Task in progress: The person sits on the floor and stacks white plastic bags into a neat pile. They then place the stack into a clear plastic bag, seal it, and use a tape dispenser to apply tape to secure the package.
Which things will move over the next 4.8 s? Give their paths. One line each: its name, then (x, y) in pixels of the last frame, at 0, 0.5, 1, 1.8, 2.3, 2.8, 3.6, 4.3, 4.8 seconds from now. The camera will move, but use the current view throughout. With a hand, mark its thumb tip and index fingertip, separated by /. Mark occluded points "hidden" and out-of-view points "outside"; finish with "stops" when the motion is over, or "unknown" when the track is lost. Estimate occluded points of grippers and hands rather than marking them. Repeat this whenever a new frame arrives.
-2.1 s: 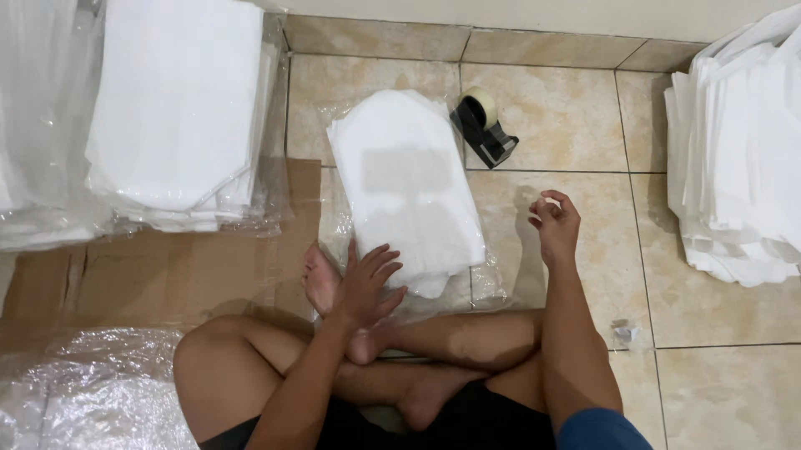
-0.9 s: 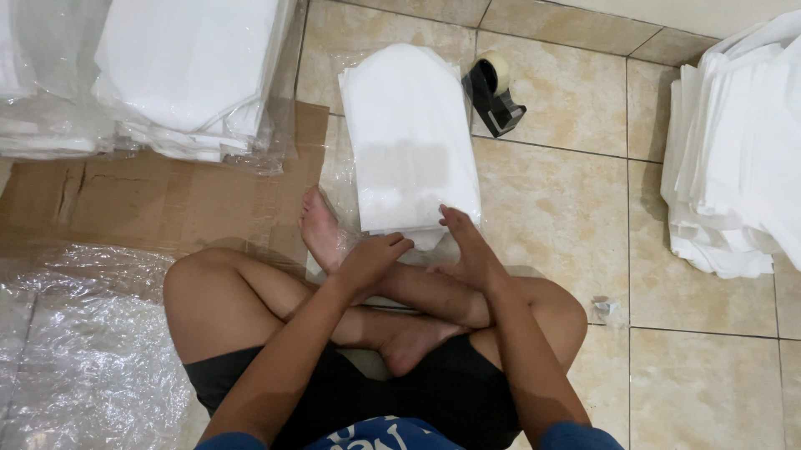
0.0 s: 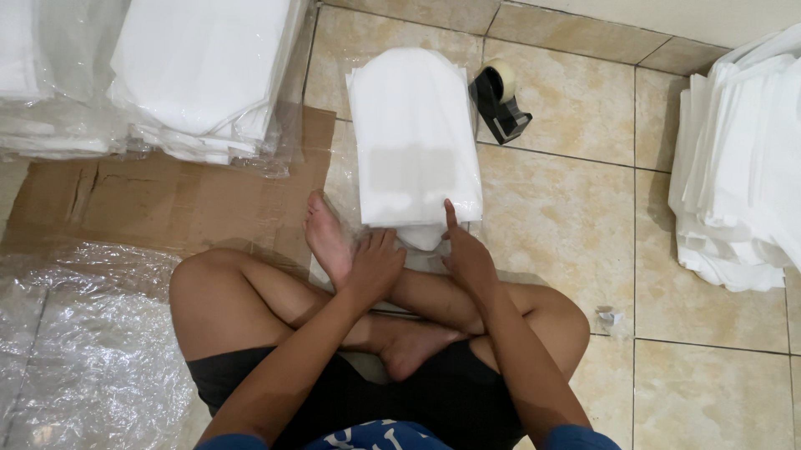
left hand: (397, 258)/(395, 258) (409, 278)/(410, 269) (412, 272)/(414, 261) (406, 232)/(394, 234) (396, 212)/(394, 214) (396, 236)/(395, 232) (375, 258)/(372, 264) (364, 259)/(370, 252) (364, 245)/(369, 242)
right hand: (447, 260)/(454, 201) (447, 238)/(451, 193) (439, 222)/(452, 187) (445, 217)/(484, 186) (433, 229)/(447, 191) (450, 215)/(483, 180) (434, 259)/(421, 216) (453, 255)/(460, 207) (426, 269)/(424, 220)

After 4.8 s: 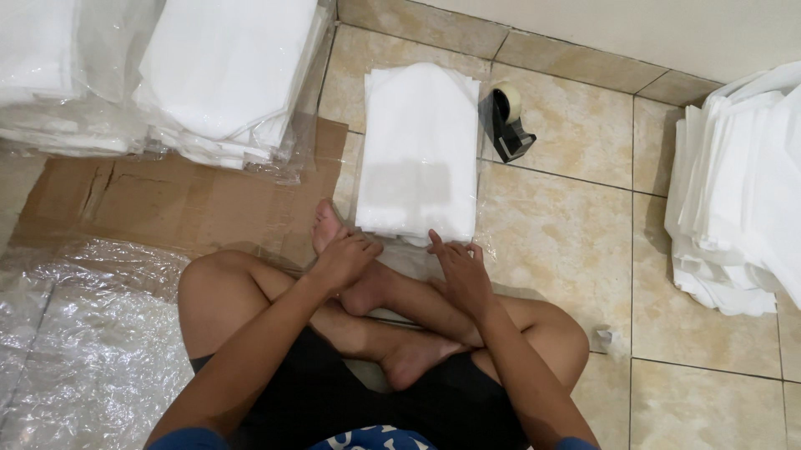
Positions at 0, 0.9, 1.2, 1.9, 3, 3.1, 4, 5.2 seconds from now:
left hand: (371, 252)/(376, 250) (389, 246)/(395, 233) (392, 236)/(395, 236) (391, 216)/(389, 219) (393, 213)/(392, 217) (393, 212)/(393, 217) (393, 216)/(392, 218) (384, 215)/(387, 212)
right hand: (431, 278)/(431, 230) (444, 236)/(447, 206) (448, 234)/(456, 199) (445, 226)/(457, 194) (430, 226)/(431, 220) (433, 225)/(435, 219) (428, 209)/(461, 183) (474, 222)/(474, 216)

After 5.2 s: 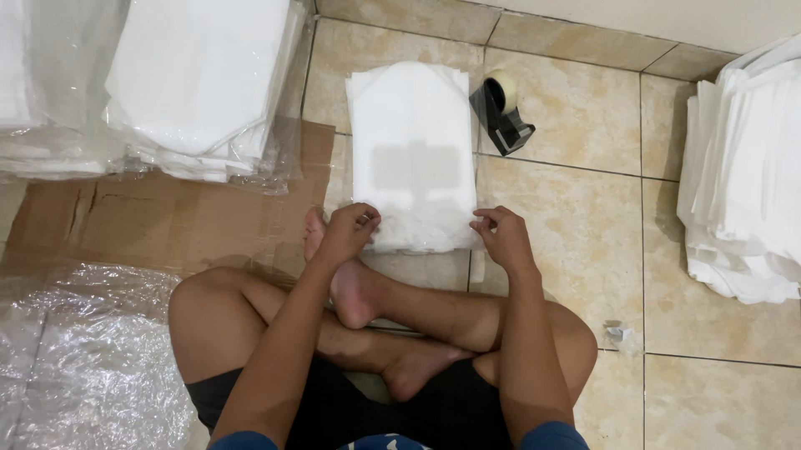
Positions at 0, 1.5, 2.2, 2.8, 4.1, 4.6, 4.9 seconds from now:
stack of white bags in a clear plastic bag: (412, 157) (420, 147) (429, 151) (430, 153) (425, 158) (416, 157) (414, 157)
left hand: (379, 222)/(381, 219) (455, 231)/(463, 214) (453, 232)/(452, 233) (459, 234)/(459, 233) (472, 249)/(465, 235) (461, 250)/(457, 230) (469, 238)/(461, 234)
right hand: (474, 224)/(474, 217) (494, 219)/(498, 195) (490, 238)/(491, 230) (486, 232)/(486, 228) (475, 243)/(476, 245) (473, 232)/(477, 232) (471, 231)/(470, 227)

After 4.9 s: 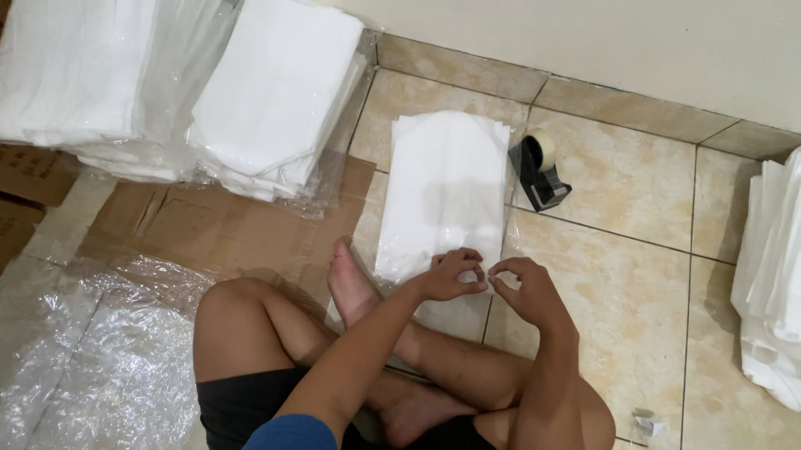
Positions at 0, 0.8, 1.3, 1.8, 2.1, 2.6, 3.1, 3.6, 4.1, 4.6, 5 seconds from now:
left hand: (489, 287)/(482, 281) (485, 285)/(483, 282) (484, 271)/(483, 269) (476, 258)/(471, 257) (472, 254)/(467, 256) (471, 256)/(467, 258) (483, 258)/(487, 252) stops
right hand: (490, 280)/(490, 276) (492, 277)/(498, 271) (502, 260)/(502, 256) (499, 246)/(504, 236) (493, 246)/(510, 235) (490, 244)/(530, 229) (501, 240)/(530, 229) (568, 192)/(575, 189) (564, 179)/(561, 183) (575, 188)/(573, 195) (567, 203)/(568, 199)

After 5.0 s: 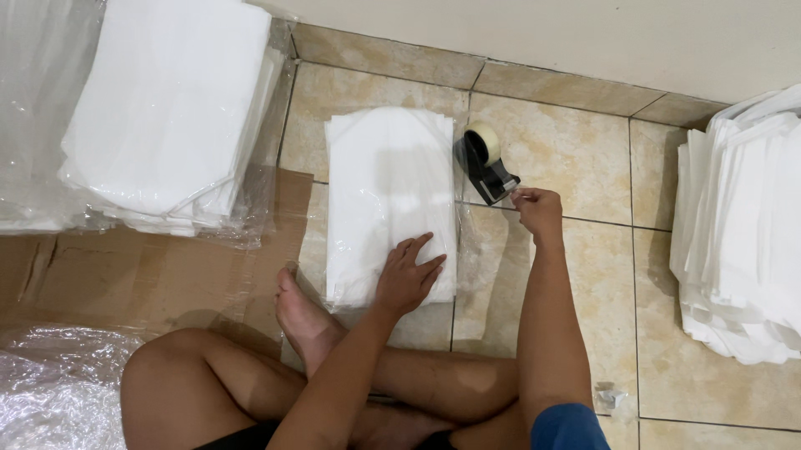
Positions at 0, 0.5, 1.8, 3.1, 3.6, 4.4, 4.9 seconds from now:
stack of white bags in a clear plastic bag: (392, 206) (385, 209) (349, 217) (350, 208) (355, 208) (370, 208) (382, 206)
left hand: (439, 266)/(444, 258) (436, 263)/(437, 248) (319, 268)/(323, 271) (309, 267)/(301, 251) (291, 280)/(289, 264) (331, 268)/(329, 259) (397, 311)/(396, 278)
right hand: (514, 197)/(515, 192) (535, 242)/(535, 236) (323, 284)/(329, 275) (332, 251)/(332, 247) (341, 247)/(361, 219) (467, 291)/(476, 282) (438, 269)/(444, 252)

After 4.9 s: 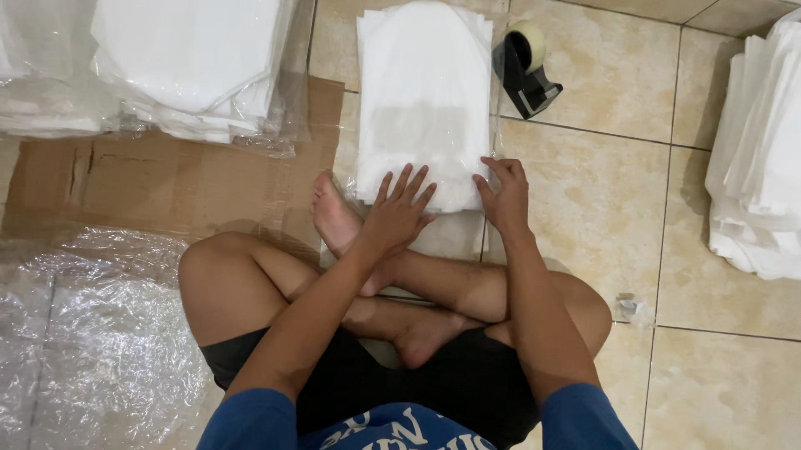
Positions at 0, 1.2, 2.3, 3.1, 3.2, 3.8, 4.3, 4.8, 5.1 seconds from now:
stack of white bags in a clear plastic bag: (423, 109) (429, 107) (433, 113) (465, 168) (471, 149) (415, 104) (449, 137) (449, 154) (444, 153)
left hand: (437, 215)/(435, 184) (442, 227)/(444, 194) (388, 178)/(363, 146) (345, 248)/(355, 159) (365, 203)/(347, 180) (386, 170)/(363, 140) (414, 190)/(410, 166) (427, 233)/(422, 209) (422, 218)/(420, 199)
right hand: (476, 176)/(482, 160) (461, 177)/(460, 177) (487, 173)/(521, 155) (579, 210)/(577, 133) (570, 169)/(595, 138) (435, 183)/(445, 151) (478, 166)/(508, 152) (498, 166)/(510, 146) (480, 166)/(504, 148)

